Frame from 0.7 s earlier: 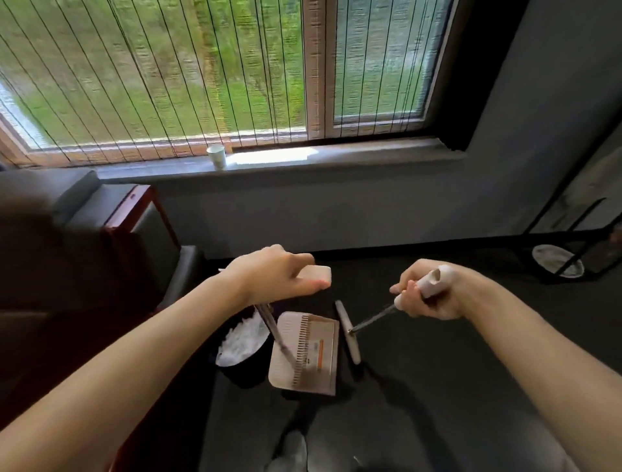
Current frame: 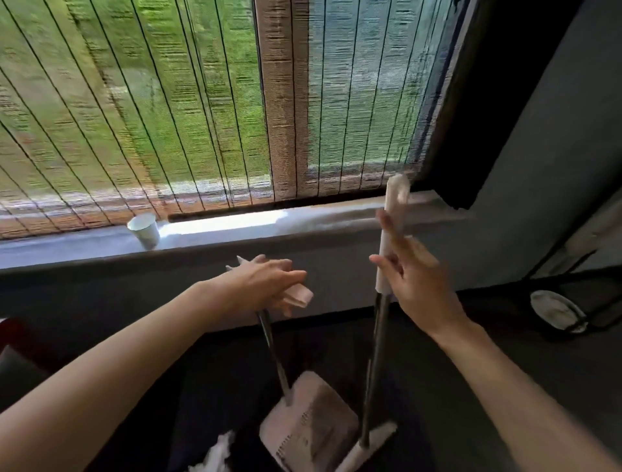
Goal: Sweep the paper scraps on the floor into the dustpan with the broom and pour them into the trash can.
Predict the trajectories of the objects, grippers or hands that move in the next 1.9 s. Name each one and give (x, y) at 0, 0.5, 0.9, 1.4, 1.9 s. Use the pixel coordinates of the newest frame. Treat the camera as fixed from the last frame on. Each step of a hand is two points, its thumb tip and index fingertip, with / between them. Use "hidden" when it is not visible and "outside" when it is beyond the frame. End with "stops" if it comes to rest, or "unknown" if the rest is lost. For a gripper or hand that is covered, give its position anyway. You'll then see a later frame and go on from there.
pink long-handled dustpan: (306, 420) (301, 318) (289, 289) (281, 268) (283, 273)
broom with metal shaft and pale grip: (380, 326) (333, 269) (310, 251) (308, 246) (308, 242)
left hand: (296, 302)/(308, 285) (295, 266)/(308, 260) (296, 258)/(302, 245) (302, 235)/(301, 230) (301, 238)/(308, 226)
right hand: (371, 258)/(385, 201) (330, 245)/(326, 210) (309, 229)/(303, 201) (313, 219)/(306, 198) (317, 218)/(308, 201)

